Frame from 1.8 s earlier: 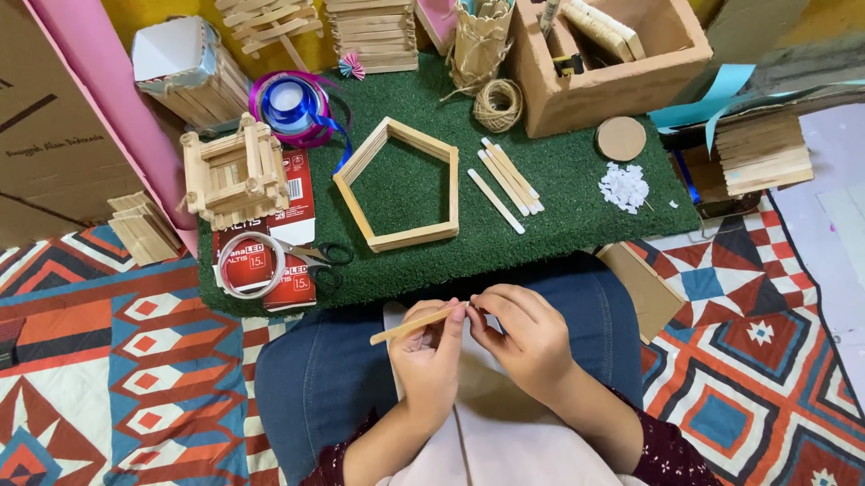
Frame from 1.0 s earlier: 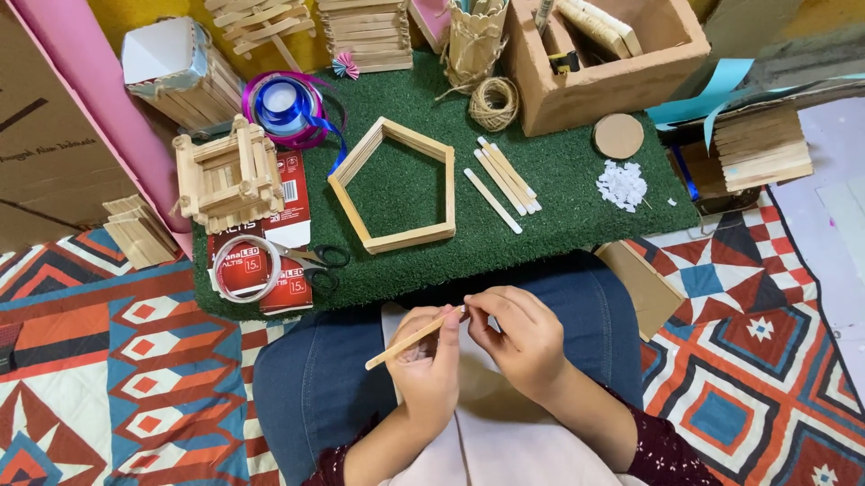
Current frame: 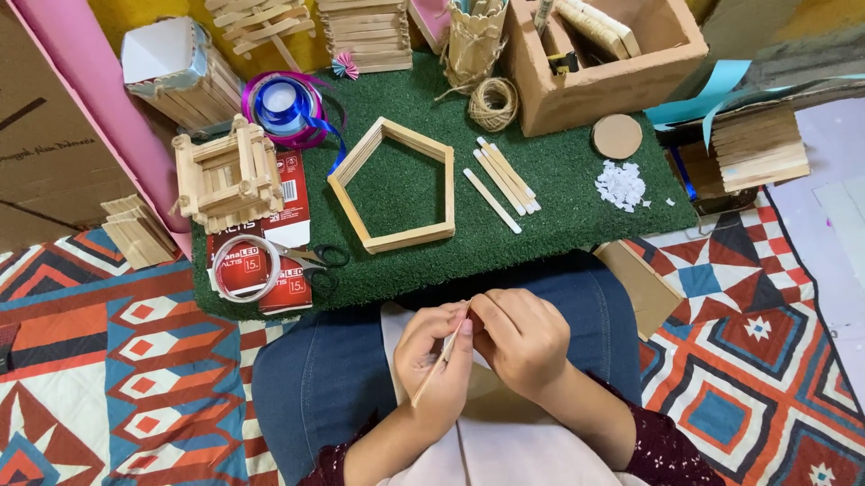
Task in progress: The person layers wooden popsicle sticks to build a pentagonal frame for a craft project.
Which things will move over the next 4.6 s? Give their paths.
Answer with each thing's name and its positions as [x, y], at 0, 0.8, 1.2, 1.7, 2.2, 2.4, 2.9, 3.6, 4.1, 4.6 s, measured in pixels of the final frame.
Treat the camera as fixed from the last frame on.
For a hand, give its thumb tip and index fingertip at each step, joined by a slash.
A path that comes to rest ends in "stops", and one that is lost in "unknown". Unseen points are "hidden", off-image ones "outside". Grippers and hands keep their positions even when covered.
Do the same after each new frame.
wooden popsicle stick: [439, 359] [398, 296] [409, 264] [425, 218] [410, 127] [411, 123] [409, 132] stops
left hand: [470, 326]/[466, 326] [429, 311]/[433, 298] [400, 309]/[408, 293] [393, 189]/[400, 190] [390, 92]/[387, 115] [388, 106]/[391, 100] [372, 123]/[383, 117] stops
right hand: [465, 318]/[471, 301] [634, 190]/[636, 195] [634, 173]/[632, 164] [451, 235]/[450, 219] [455, 161]/[455, 151] [453, 149]/[453, 144] [449, 151]/[449, 147] stops

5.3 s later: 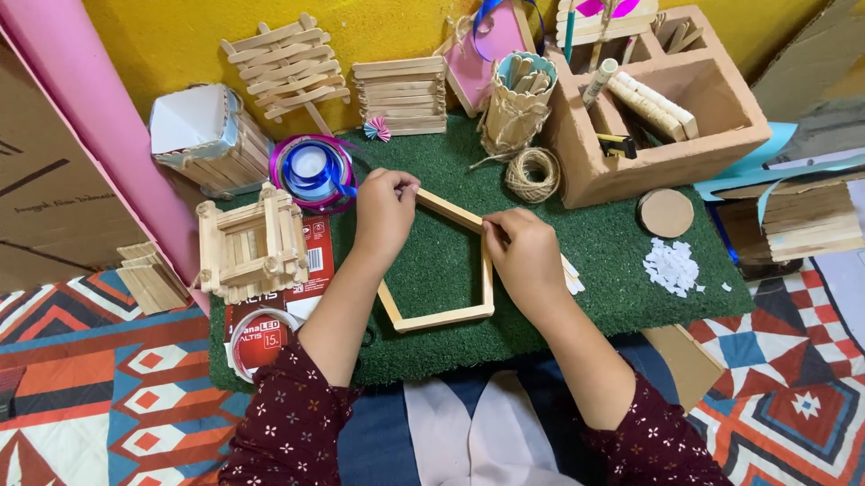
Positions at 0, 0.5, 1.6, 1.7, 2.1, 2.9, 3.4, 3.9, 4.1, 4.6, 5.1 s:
wooden popsicle stick: [449, 205] [451, 206] [450, 208] [450, 209] [452, 207] [457, 221] stops
wooden popsicle stick: [555, 252] [555, 252] [555, 252] [555, 252] [555, 252] [560, 264] [519, 442] [522, 474] outside [516, 464] [512, 459]
left hand: [413, 191]/[418, 188] [413, 188]/[418, 189] [414, 189]/[418, 190] [414, 189]/[419, 191] [413, 188]/[419, 189] [502, 346]/[488, 302] [513, 425]/[517, 416] [513, 448]/[518, 439] [518, 456]/[523, 444] [509, 462]/[518, 447] [506, 460]/[513, 444]
right hand: [489, 226]/[485, 221] [502, 241]/[482, 219] [490, 236]/[478, 223] [492, 238]/[477, 222] [566, 246]/[567, 242] [570, 294]/[564, 291] [530, 420]/[519, 398] [519, 434]/[520, 416] [523, 439]/[528, 427] [519, 438]/[523, 426] [513, 436]/[519, 422]

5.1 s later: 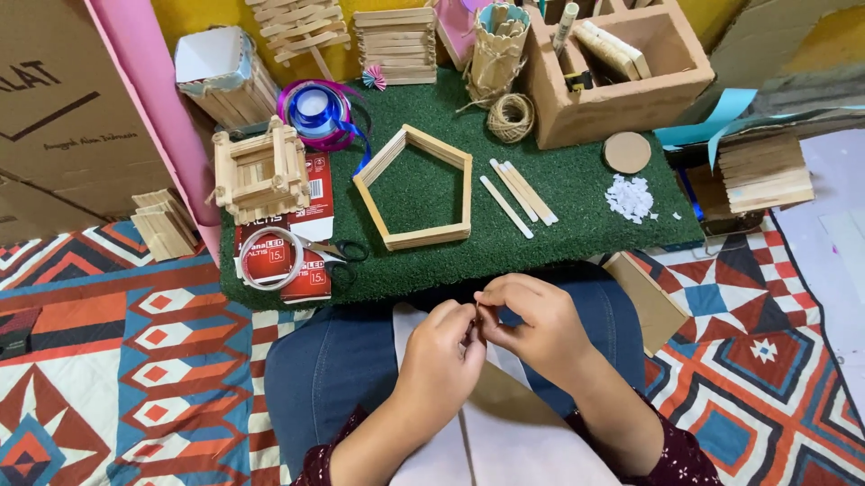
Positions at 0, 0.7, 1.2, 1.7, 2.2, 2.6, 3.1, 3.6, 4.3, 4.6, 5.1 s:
wooden popsicle stick: [476, 324] [475, 318] [478, 331] [437, 309] [444, 306] [447, 288] [441, 282] [442, 302] [444, 303] [433, 296] [444, 311]
left hand: [474, 341]/[480, 325] [473, 328]/[478, 302] [480, 320]/[485, 306] [432, 282]/[437, 272] [437, 281]/[440, 272] [432, 270]/[435, 261] [474, 288]/[470, 276] [480, 291]/[469, 312] [475, 289]/[464, 314] [466, 285]/[456, 311] [474, 290]/[467, 312]
right hand: [481, 318]/[485, 302] [480, 309]/[483, 291] [526, 277]/[521, 267] [637, 194]/[636, 192] [633, 203]/[631, 193] [547, 261]/[538, 252] [493, 293]/[491, 286] [485, 283]/[484, 279] [485, 275]/[485, 279] [480, 273]/[474, 272] [478, 272]/[480, 279]

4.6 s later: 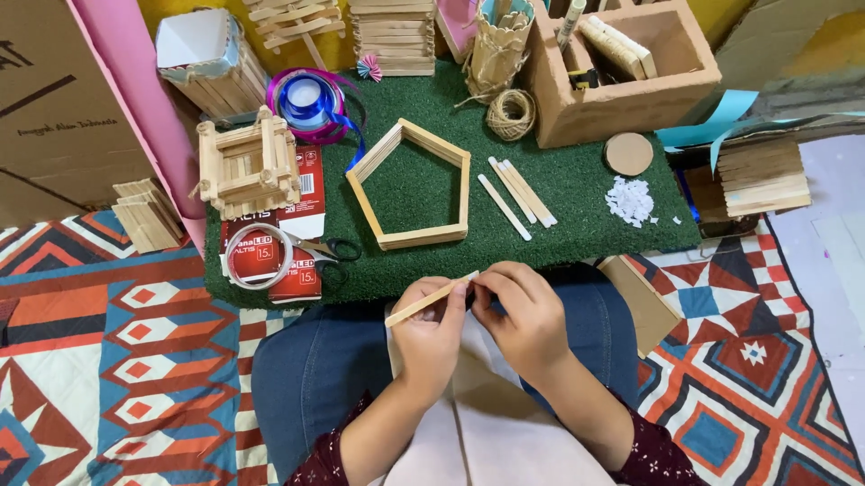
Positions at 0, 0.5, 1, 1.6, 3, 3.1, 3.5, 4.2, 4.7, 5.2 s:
wooden popsicle stick: [431, 298] [442, 314] [379, 276] [345, 254] [367, 141] stops
left hand: [465, 287]/[454, 313] [472, 292]/[465, 315] [412, 278]/[412, 270] [379, 278]/[386, 275] [352, 171]/[349, 162] [352, 174]/[348, 165] [341, 176]/[346, 168] stops
right hand: [480, 275]/[474, 274] [478, 275]/[480, 282] [624, 200]/[623, 200] [649, 193]/[645, 182] [394, 116]/[392, 112] [392, 119]/[390, 112] [394, 123]/[390, 113] stops

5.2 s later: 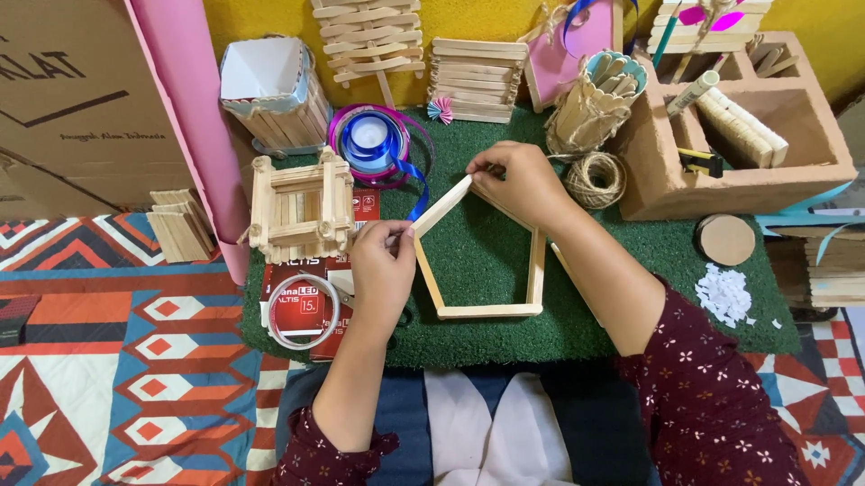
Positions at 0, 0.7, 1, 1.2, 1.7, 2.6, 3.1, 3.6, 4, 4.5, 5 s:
wooden popsicle stick: hidden hidden hidden hidden hidden [595, 247] [596, 279] [547, 356] [505, 378] [508, 411] [510, 451]
wooden popsicle stick: hidden hidden hidden hidden hidden hidden [599, 289] [566, 396] [578, 371] [628, 295] [628, 315]
left hand: [407, 234]/[411, 230] [411, 237]/[409, 234] [411, 238]/[410, 230] [418, 237]/[421, 216] [422, 244]/[405, 224] [432, 255]/[404, 226] [514, 370]/[502, 322] [549, 360]/[546, 340] [510, 373]/[510, 366] [513, 401]/[516, 382] [519, 429]/[521, 412]
right hand: [478, 180]/[471, 173] [477, 181]/[470, 177] [480, 181]/[468, 173] [483, 188]/[460, 180] [494, 188]/[465, 169] [602, 272]/[609, 265] [607, 295]/[608, 284] [555, 370]/[555, 361] [567, 388]/[551, 374] [619, 284]/[621, 280] [533, 417]/[521, 410]

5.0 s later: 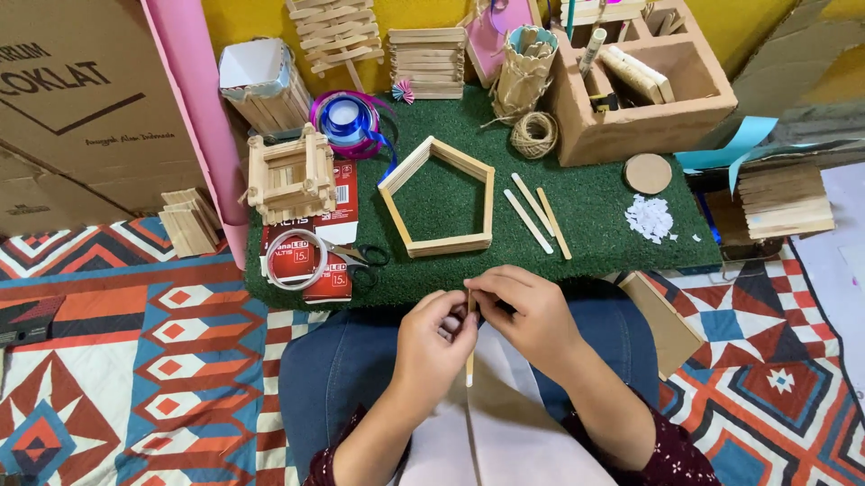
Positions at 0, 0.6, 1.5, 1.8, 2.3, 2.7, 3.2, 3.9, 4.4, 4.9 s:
wooden popsicle stick: [469, 337] [480, 323] [485, 345] [490, 330] [482, 354] [478, 357] [476, 356] [476, 334] [487, 322] [480, 338]
left hand: [474, 316]/[475, 304] [478, 335]/[483, 311] [489, 334]/[492, 320] [488, 334]/[493, 315] [488, 337]/[492, 323] [484, 339]/[491, 329] [483, 340]/[491, 328] [483, 331]/[487, 315] [485, 331]/[491, 301] [484, 323]/[488, 303]
right hand: [477, 293]/[465, 284] [484, 312]/[493, 302] [498, 315]/[496, 297] [495, 318]/[502, 304] [497, 319]/[503, 305] [499, 318]/[503, 307] [496, 322]/[500, 307] [501, 304]/[502, 288] [493, 314]/[497, 296] [553, 271]/[553, 263]

